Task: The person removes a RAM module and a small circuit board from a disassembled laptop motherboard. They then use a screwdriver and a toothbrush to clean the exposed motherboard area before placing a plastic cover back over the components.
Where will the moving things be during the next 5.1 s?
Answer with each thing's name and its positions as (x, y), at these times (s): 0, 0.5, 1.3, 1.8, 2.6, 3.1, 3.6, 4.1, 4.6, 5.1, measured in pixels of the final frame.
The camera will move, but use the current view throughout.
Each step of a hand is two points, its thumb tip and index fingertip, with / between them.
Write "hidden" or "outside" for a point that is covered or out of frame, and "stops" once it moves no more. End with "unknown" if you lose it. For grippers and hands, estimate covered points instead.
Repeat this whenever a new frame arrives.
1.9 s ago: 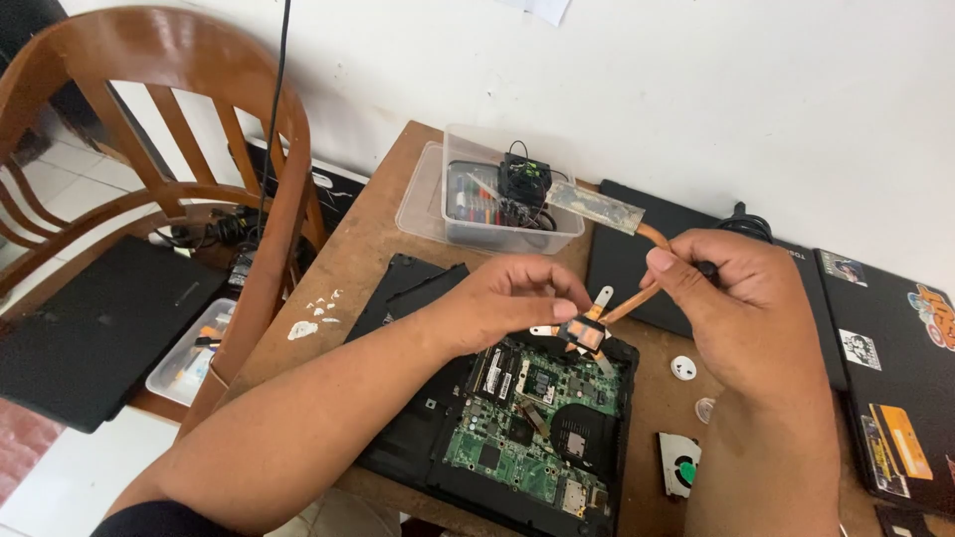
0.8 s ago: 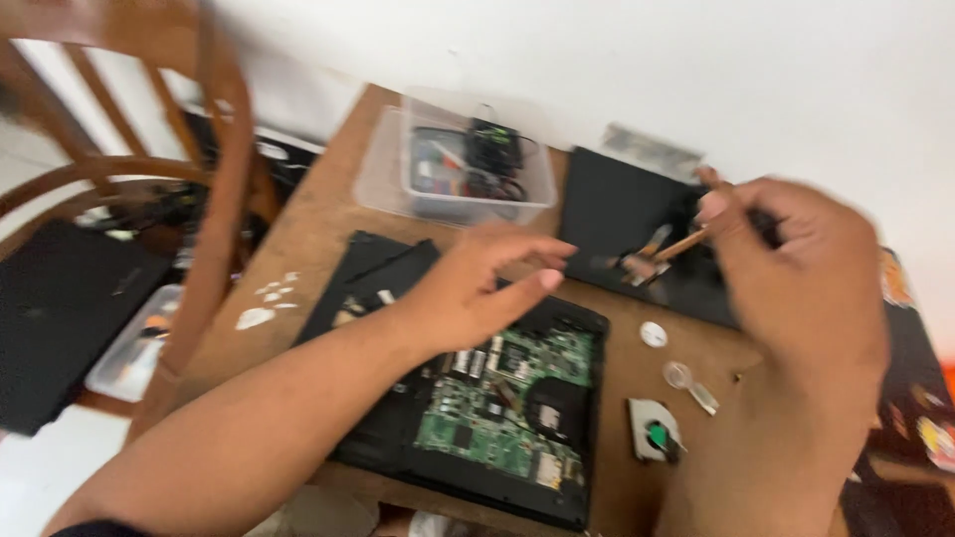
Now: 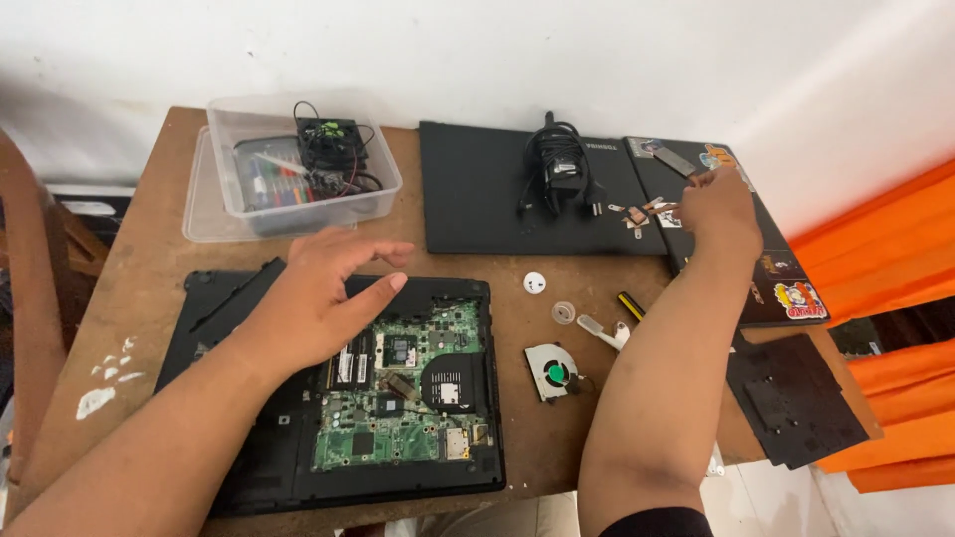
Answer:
copper heatsink with heat pipe: (667, 194) (633, 210) stops
long screwdriver with clear and red handle: hidden hidden hidden (552, 242) (504, 335) (493, 343) (491, 348) (483, 344) stops
left hand: (401, 277)/(409, 254) (394, 270)/(416, 265) (385, 271)/(408, 270) (371, 272)/(414, 255) (388, 300)/(385, 269) (391, 314)/(386, 271) stops
right hand: (688, 197)/(696, 190) (660, 225)/(674, 219) (687, 194)/(694, 183) (454, 286)/(423, 264) (392, 413)/(393, 392) (395, 412)/(388, 392) (396, 409)/(387, 387) (396, 396)/(395, 394) (395, 398)/(402, 404) (404, 390)/(395, 394)

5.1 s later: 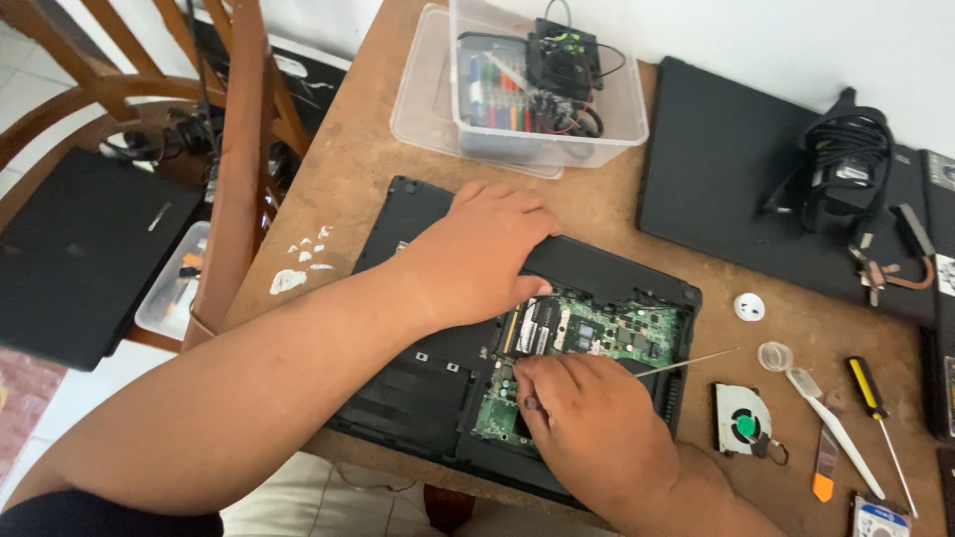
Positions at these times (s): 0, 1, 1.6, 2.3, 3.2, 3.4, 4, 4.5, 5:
long screwdriver with clear and red handle: (646, 373) hidden (674, 315) (684, 319) hidden hidden (722, 355) (685, 343) (679, 332)
left hand: (545, 291)/(557, 235) (538, 254)/(548, 246) (540, 249)/(547, 248) (537, 249)/(549, 249) (563, 315)/(564, 333) (565, 312)/(566, 327) (565, 296)/(569, 312) (557, 256)/(586, 262) (549, 270)/(588, 250)
right hand: (537, 387)/(528, 389) (584, 351)/(553, 309) (583, 331)/(543, 318) (572, 330)/(556, 315) (635, 368)/(625, 363) (610, 391)/(618, 385) (587, 385)/(585, 383) (541, 430)/(545, 361) (545, 387)/(554, 357)

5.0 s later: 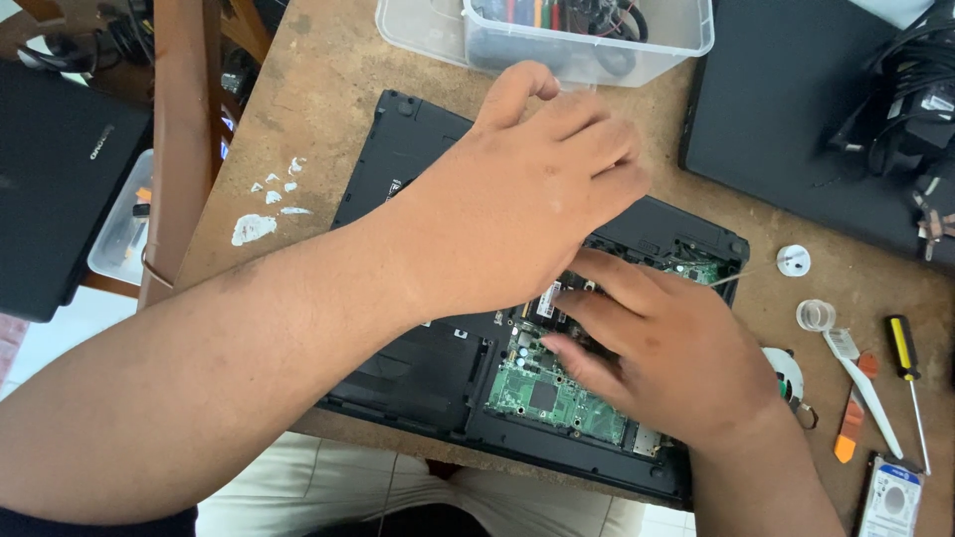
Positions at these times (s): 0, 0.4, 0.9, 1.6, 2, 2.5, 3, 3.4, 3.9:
long screwdriver with clear and red handle: (719, 282) (723, 272) (717, 305) (715, 339) (706, 341) (703, 332) (709, 329) (695, 335) (716, 319)
left hand: (565, 203)/(618, 178) (576, 243)/(596, 184) (579, 249)/(585, 184) (575, 250)/(595, 180) (572, 245)/(594, 181) (568, 238)/(589, 180) (571, 241)/(591, 177) (576, 239)/(581, 183) (576, 242)/(588, 179)
right hand: (552, 343)/(564, 308) (573, 352)/(565, 344) (546, 384)/(543, 346) (546, 381)/(542, 335) (544, 382)/(538, 342) (544, 383)/(534, 338) (560, 386)/(536, 327) (558, 397)/(530, 332) (574, 371)/(539, 317)

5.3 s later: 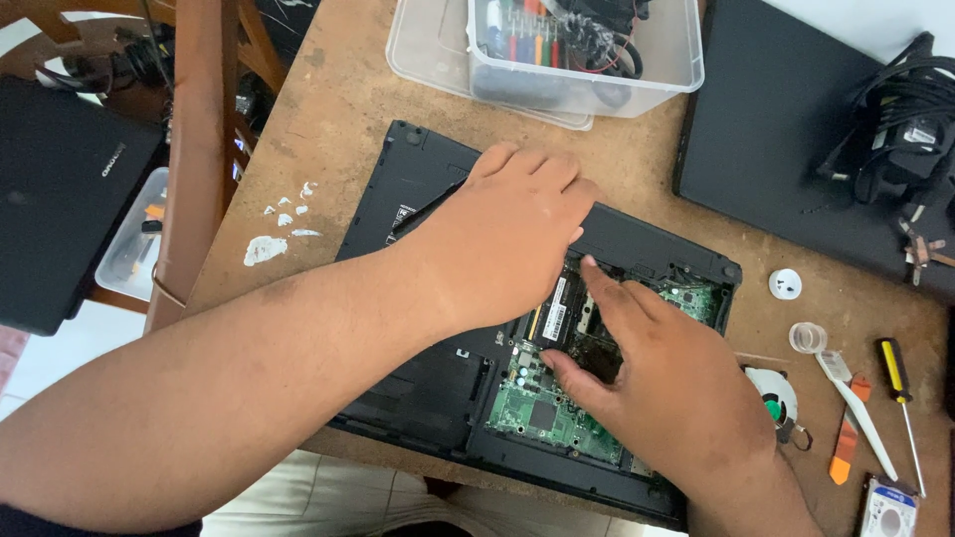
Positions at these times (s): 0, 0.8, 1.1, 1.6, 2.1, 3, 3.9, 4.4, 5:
long screwdriver with clear and red handle: (745, 355) (756, 345) (784, 351) (827, 359) (867, 367) (756, 374) (754, 367) (766, 358) (756, 341)
RAM module with white label: (558, 310) (563, 311) (573, 312) (751, 229) (743, 187) stops
left hand: (559, 225)/(585, 208) (537, 232)/(580, 209) (532, 232)/(582, 206) (529, 231)/(570, 219) (577, 261)/(594, 207) (583, 282)/(592, 206) (580, 274)/(590, 207) (583, 251)/(588, 210) (576, 243)/(585, 213)
right hand: (553, 360)/(586, 261) (565, 358)/(588, 279) (571, 364)/(600, 279) (720, 278)/(833, 211) (723, 210)/(794, 199) (605, 410)/(548, 365) (595, 379)/(567, 344) (562, 370)/(580, 278) (563, 366)/(584, 282)

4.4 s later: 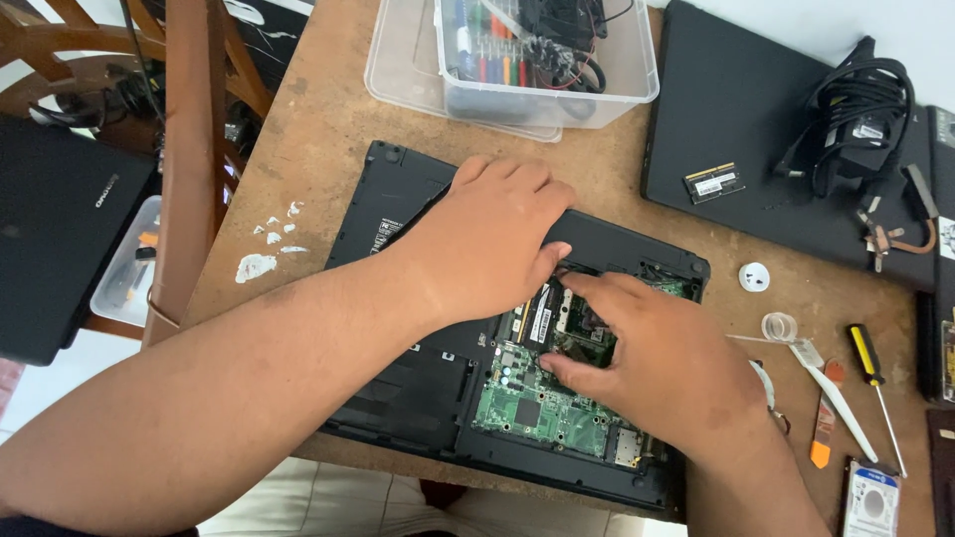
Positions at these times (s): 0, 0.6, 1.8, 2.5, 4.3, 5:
long screwdriver with clear and red handle: (736, 337) (725, 322) (719, 301) (719, 292) (600, 171) (606, 164)
small clear plastic cup: (779, 327) (779, 327) (783, 296) (786, 305) stops
left hand: (563, 248)/(565, 211) (556, 241)/(563, 213) (551, 236)/(564, 211) (542, 239)/(559, 212) (612, 231)/(602, 264) (606, 220)/(601, 254)
right hand: (549, 361)/(563, 274) (550, 357)/(566, 278) (552, 356)/(571, 278) (546, 357)/(566, 284) (813, 324)/(786, 312) (752, 311)/(753, 288)

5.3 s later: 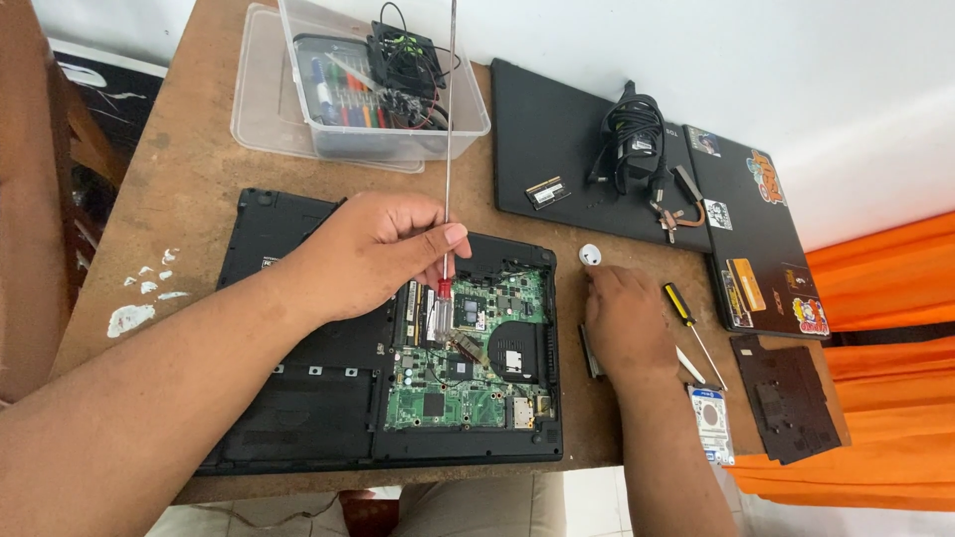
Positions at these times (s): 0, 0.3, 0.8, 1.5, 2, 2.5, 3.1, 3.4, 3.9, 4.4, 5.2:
long screwdriver with clear and red handle: (448, 186) (448, 188) (447, 185) (447, 189) (454, 186) (470, 196) (469, 212) (471, 217) (470, 228) (473, 233) (475, 237)
left hand: (457, 229)/(459, 259) (455, 229)/(460, 258) (456, 229)/(458, 260) (455, 230)/(457, 262) (456, 223)/(460, 256) (442, 222)/(420, 231) (446, 237)/(419, 242) (447, 241)/(422, 248) (444, 246)/(423, 253) (446, 247)/(429, 254) (449, 251)/(435, 251)
right hand: (593, 289)/(589, 272) (595, 294)/(584, 281) (592, 294)/(587, 291) (622, 283)/(623, 275) (657, 269)/(648, 256) (480, 386)/(456, 350) (456, 360)/(467, 308) (456, 359)/(461, 295) (468, 357)/(458, 297) stops

